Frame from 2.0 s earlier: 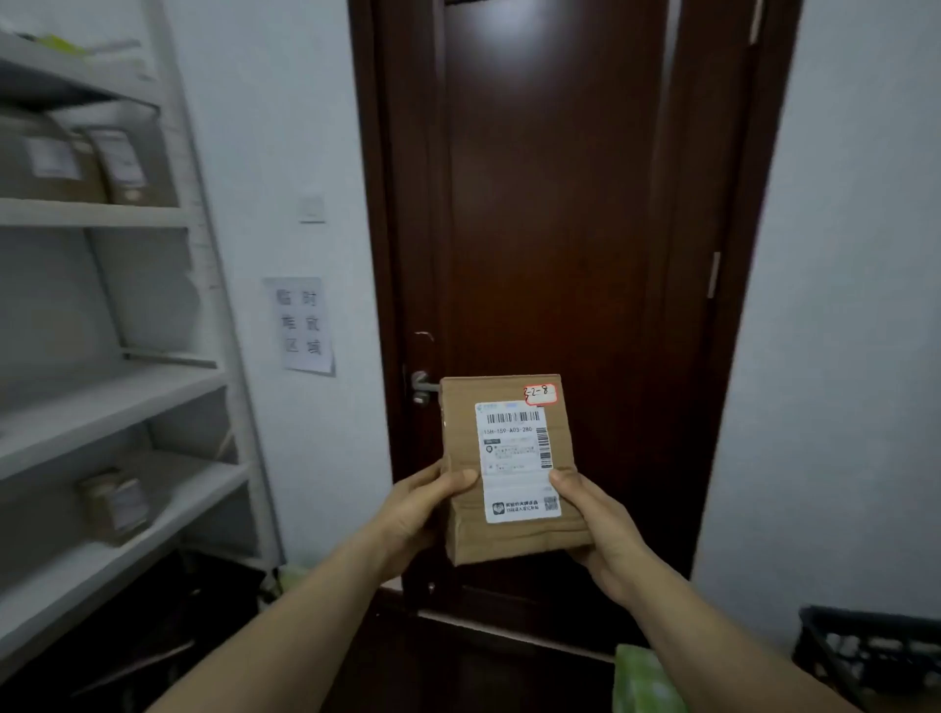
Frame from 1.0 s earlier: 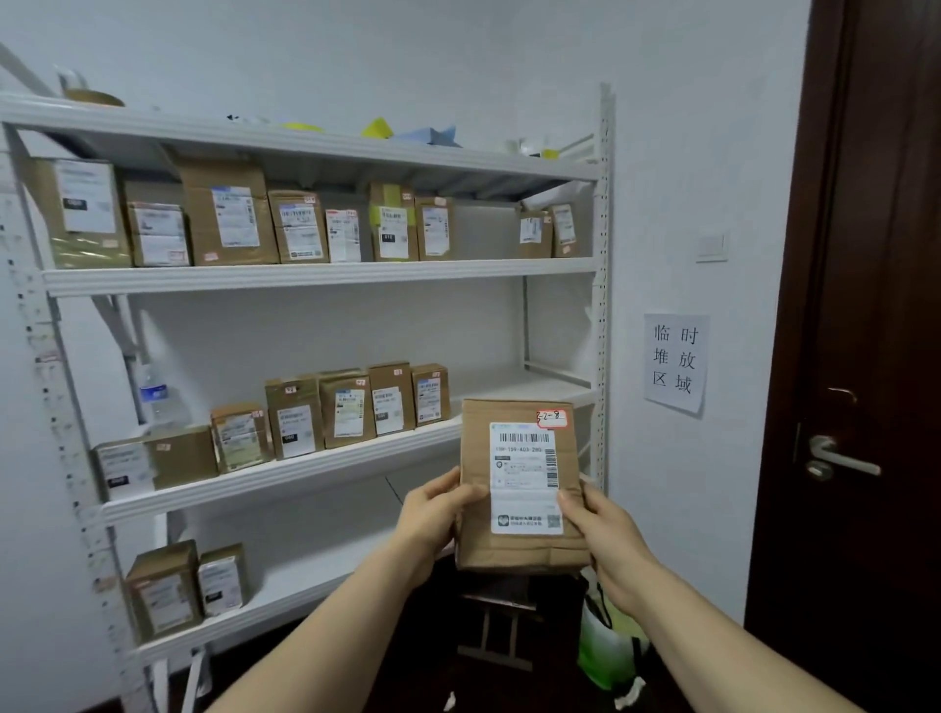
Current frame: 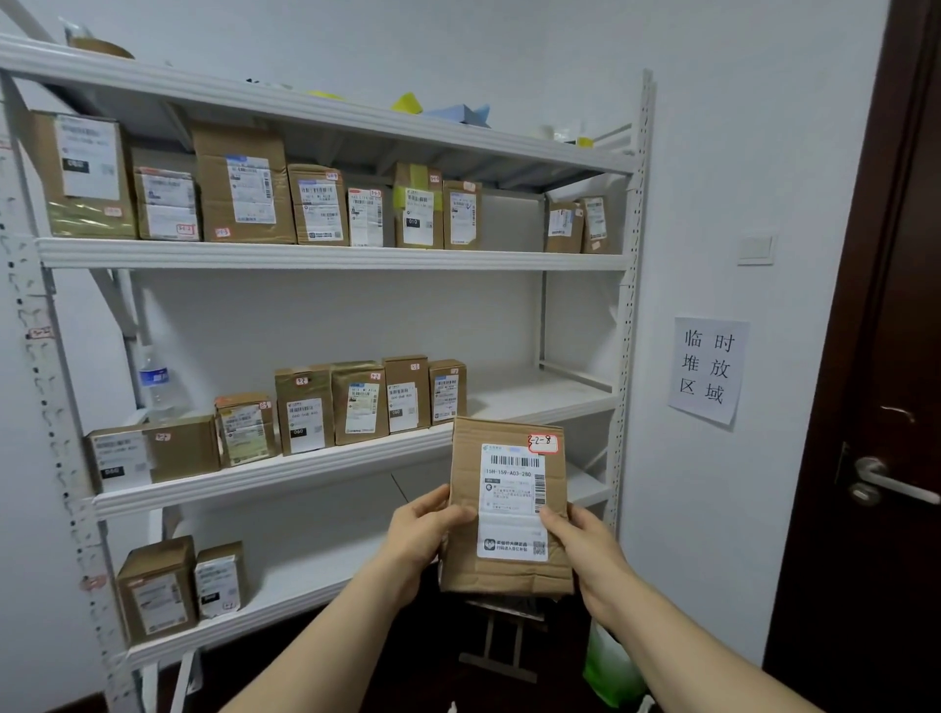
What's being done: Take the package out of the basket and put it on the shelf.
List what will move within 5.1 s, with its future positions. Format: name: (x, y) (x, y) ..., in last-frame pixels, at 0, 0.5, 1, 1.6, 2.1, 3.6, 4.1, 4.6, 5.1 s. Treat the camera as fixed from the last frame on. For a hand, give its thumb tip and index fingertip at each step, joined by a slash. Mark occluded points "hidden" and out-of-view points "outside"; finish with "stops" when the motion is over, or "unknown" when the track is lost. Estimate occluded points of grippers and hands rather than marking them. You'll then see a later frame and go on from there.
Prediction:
wrinkled brown box with white label: (507, 506) (500, 474) (585, 395) (564, 356) (538, 357) (546, 373) stops
left hand: (477, 522)/(465, 492) (487, 502)/(473, 477) (557, 450)/(543, 410) (546, 406)/(530, 392) (526, 406)/(507, 395) (648, 484)/(649, 473) outside unknown
right hand: (538, 514)/(532, 504) (533, 502)/(525, 498) (584, 434)/(578, 426) (563, 405)/(560, 390) (540, 401)/(539, 387) (684, 494)/(710, 498) outside unknown

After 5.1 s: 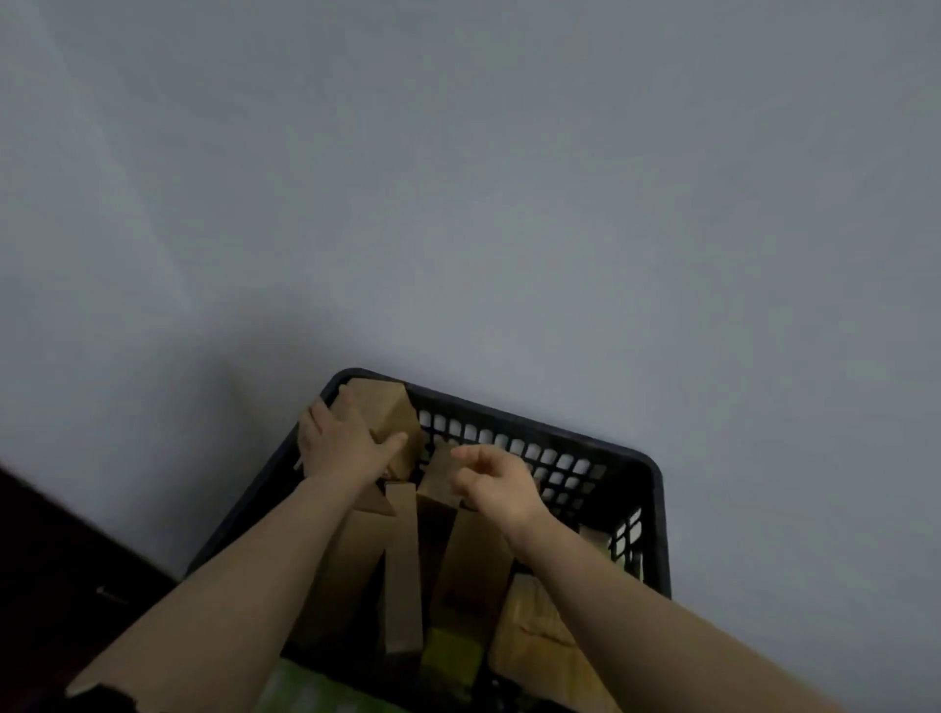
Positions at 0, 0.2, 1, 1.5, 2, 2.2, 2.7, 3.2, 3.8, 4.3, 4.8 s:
small narrow box with 1-1-8 sticker: (382, 423) (383, 422) (404, 464) outside hidden hidden hidden hidden hidden hidden hidden
left hand: (403, 431)/(338, 383) (413, 416)/(353, 377) (348, 432)/(360, 479) unknown
right hand: (455, 471)/(449, 447) (459, 458)/(451, 440) (498, 526)/(523, 422) outside unknown

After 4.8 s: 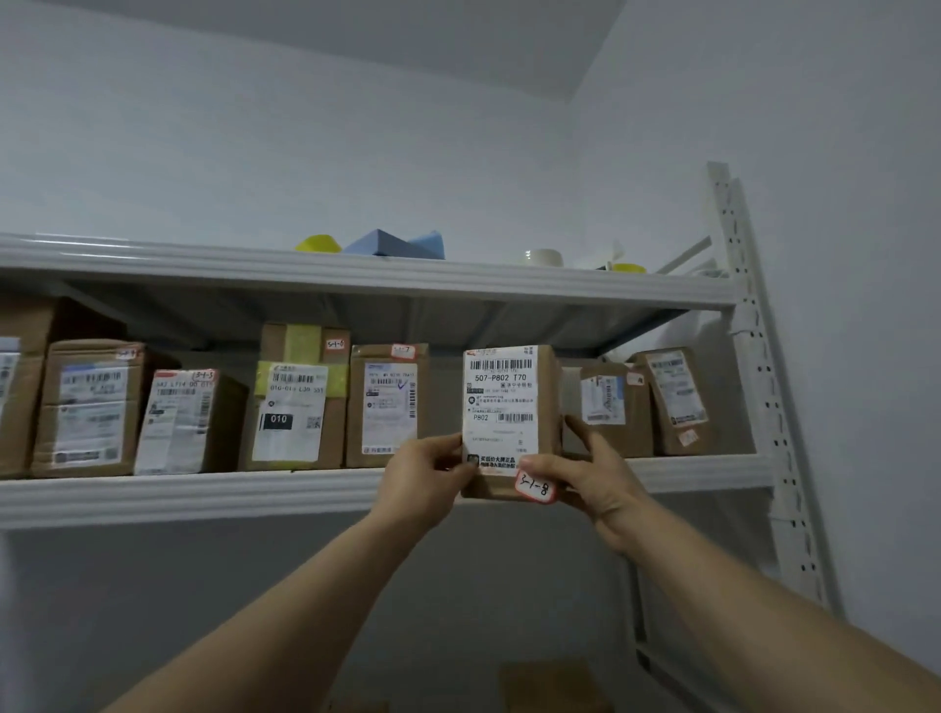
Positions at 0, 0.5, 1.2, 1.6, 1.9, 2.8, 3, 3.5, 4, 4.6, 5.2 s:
small narrow box with 1-1-8 sticker: (510, 420) (486, 408) (475, 413) (468, 414) stops
left hand: (474, 460)/(480, 437) (406, 464)/(410, 464) (407, 471)/(418, 468) (404, 470)/(417, 465) (411, 489)/(415, 471) unknown
right hand: (518, 468)/(551, 415) (487, 435)/(513, 400) (487, 437)/(494, 425) (481, 445)/(494, 429) (504, 485)/(520, 441) unknown

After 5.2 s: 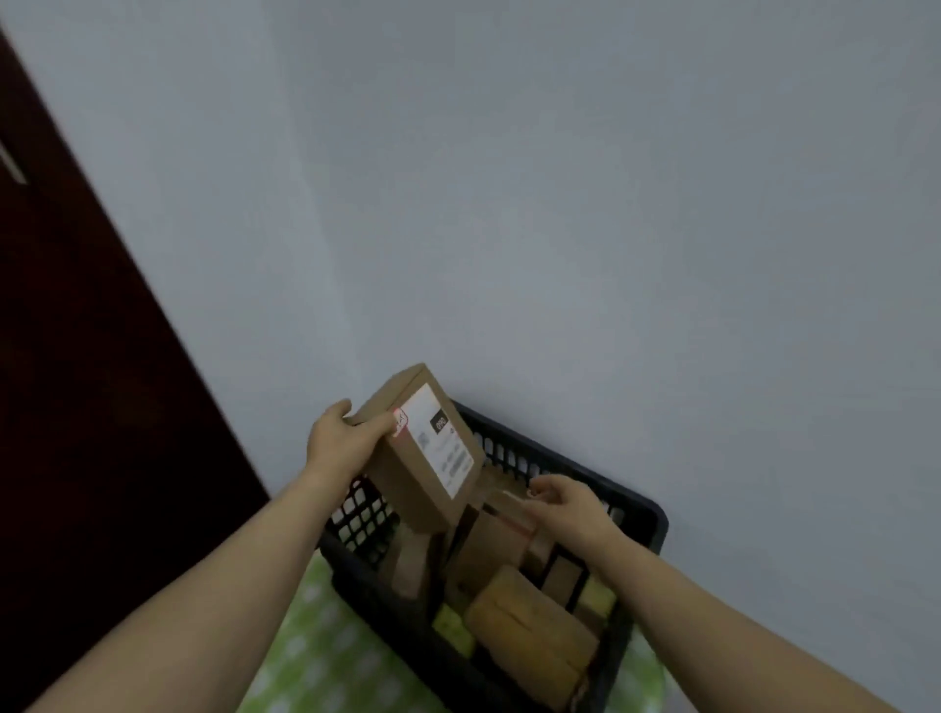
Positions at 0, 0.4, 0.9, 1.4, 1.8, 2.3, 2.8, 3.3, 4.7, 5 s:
flat brown box with 060 label: (421, 448) (413, 517) (313, 640) (70, 548) outside outside hidden hidden hidden hidden
left hand: (403, 419)/(351, 401) (317, 504)/(332, 462) outside/(145, 470) outside/(6, 606) outside unknown
right hand: (518, 503)/(529, 480) (485, 542)/(477, 516) (318, 623)/(324, 435) (260, 472)/(292, 393) (114, 706)/(66, 550) outside unknown

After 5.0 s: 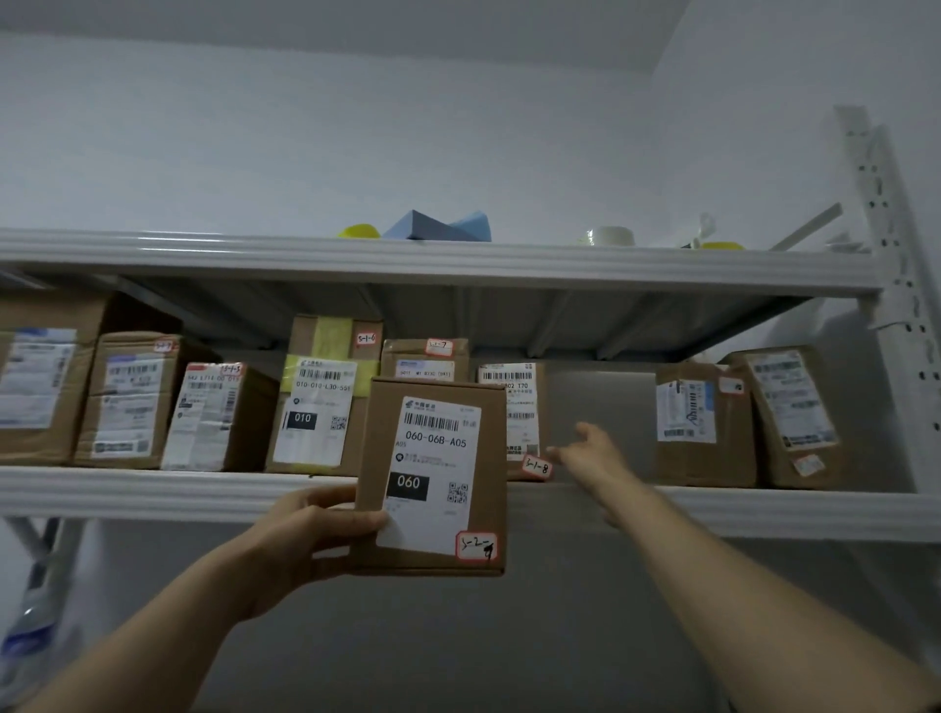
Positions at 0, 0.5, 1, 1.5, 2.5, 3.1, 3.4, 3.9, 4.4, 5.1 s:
small narrow box with 1-1-8 sticker: (519, 416) (519, 414) (519, 415) (526, 415) (513, 417) (511, 419) (511, 419) (499, 417) stops
flat brown box with 060 label: (434, 476) (438, 464) (431, 462) (431, 455) (383, 475) (381, 461) (393, 424) (502, 375) (627, 388) (609, 405)
left hand: (393, 539)/(391, 498) (411, 526)/(412, 514) (400, 522)/(402, 510) (400, 517)/(399, 501) (345, 541)/(350, 524) (346, 520)/(351, 508) (361, 477)/(359, 462) (487, 425)/(483, 417) (625, 450)/(602, 409) (602, 460)/(586, 445)
right hand: (543, 450)/(575, 421) (546, 487)/(523, 472) (535, 497)/(507, 481) (537, 496)/(515, 485) (489, 488)/(471, 488) (545, 443)/(578, 427) (520, 429)/(535, 428) (615, 377)/(581, 389) (701, 440)/(695, 406) (676, 458)/(687, 436)

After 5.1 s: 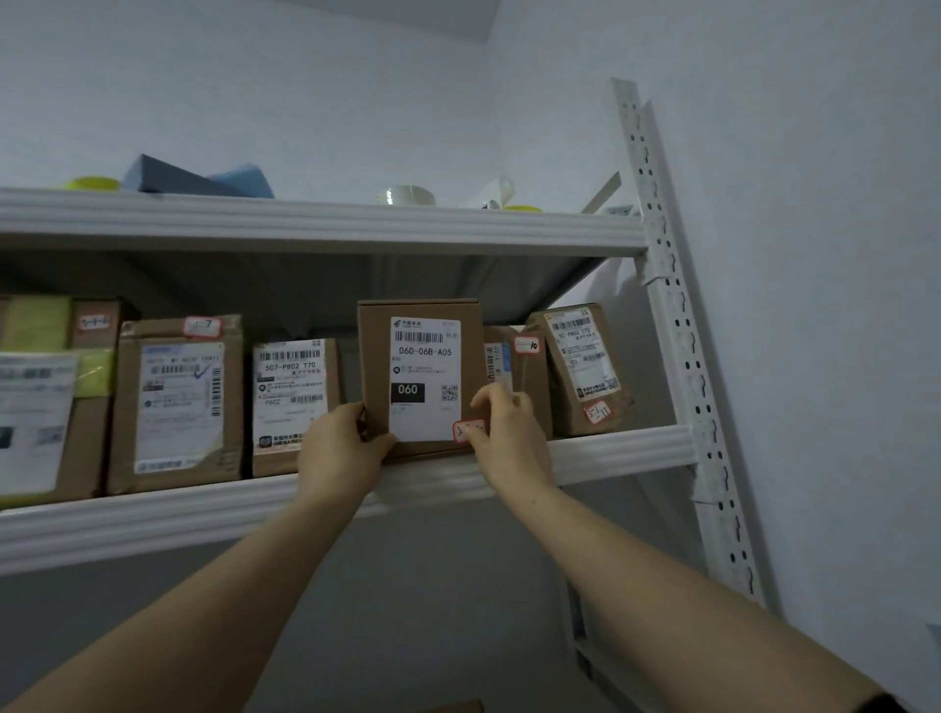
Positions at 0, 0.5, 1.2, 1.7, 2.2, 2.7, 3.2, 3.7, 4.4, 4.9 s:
left hand: (389, 434)/(376, 421) (367, 443)/(384, 438) (365, 495)/(366, 460) outside outside unknown
right hand: (465, 422)/(475, 398) (468, 433)/(453, 412) (487, 513)/(458, 480) outside outside unknown

